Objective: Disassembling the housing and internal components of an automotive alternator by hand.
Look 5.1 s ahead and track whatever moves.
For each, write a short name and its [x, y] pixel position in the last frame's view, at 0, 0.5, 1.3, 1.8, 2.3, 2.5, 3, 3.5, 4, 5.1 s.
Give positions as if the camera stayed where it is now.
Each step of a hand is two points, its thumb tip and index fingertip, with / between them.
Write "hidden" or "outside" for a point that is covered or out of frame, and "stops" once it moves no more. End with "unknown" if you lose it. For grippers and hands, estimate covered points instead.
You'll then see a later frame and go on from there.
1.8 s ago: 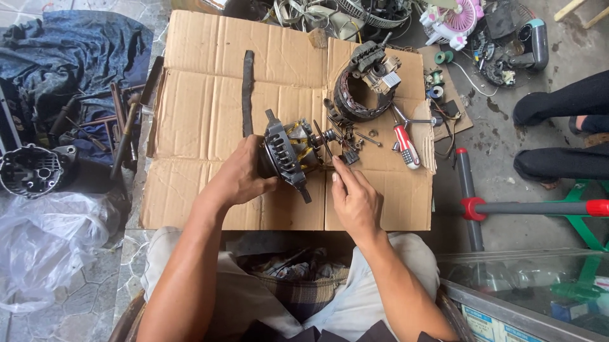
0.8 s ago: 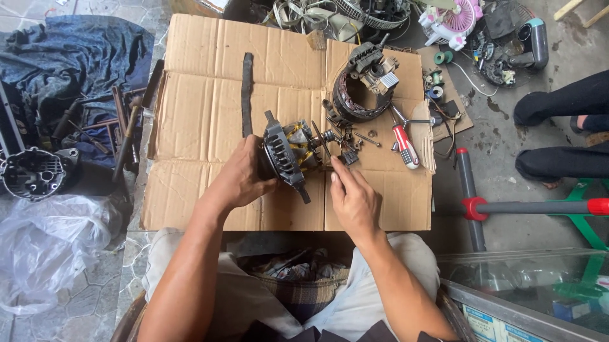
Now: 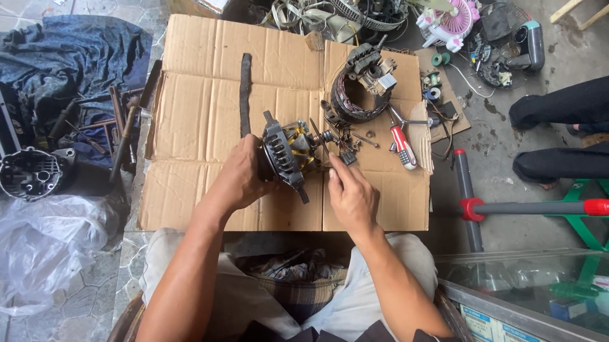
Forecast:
right hand: [333, 173]/[329, 156] [332, 167]/[328, 149] [336, 175]/[328, 150] [334, 168]/[326, 145] [335, 175]/[326, 150] [332, 163]/[323, 139] [333, 175]/[324, 151] [335, 171]/[325, 147] [332, 168]/[324, 146] [332, 178]/[324, 156]

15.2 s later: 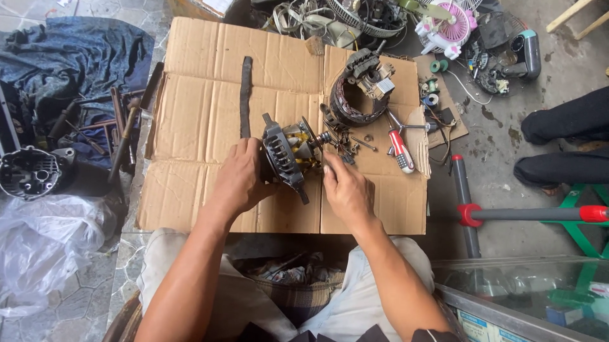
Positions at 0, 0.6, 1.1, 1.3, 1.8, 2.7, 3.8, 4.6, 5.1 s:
thin metal hand file: [318, 142] [318, 144] [318, 151] [318, 143] [317, 152] [318, 143] [319, 148] [318, 154] [317, 141]

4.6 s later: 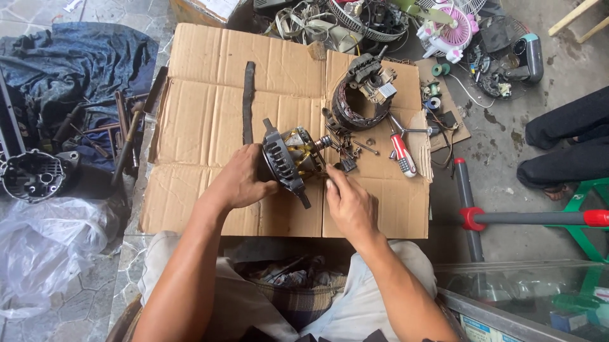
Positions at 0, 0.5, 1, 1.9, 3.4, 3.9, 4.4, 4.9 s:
thin metal hand file: [319, 156] [317, 143] [319, 156] [318, 152] [325, 145] [319, 151] [319, 152] [318, 147]
right hand: [332, 184]/[326, 169] [329, 172]/[324, 158] [330, 182]/[325, 168] [331, 180]/[326, 164] [342, 171]/[336, 159] [330, 181]/[331, 160] [333, 181]/[323, 158] [332, 175]/[324, 154]

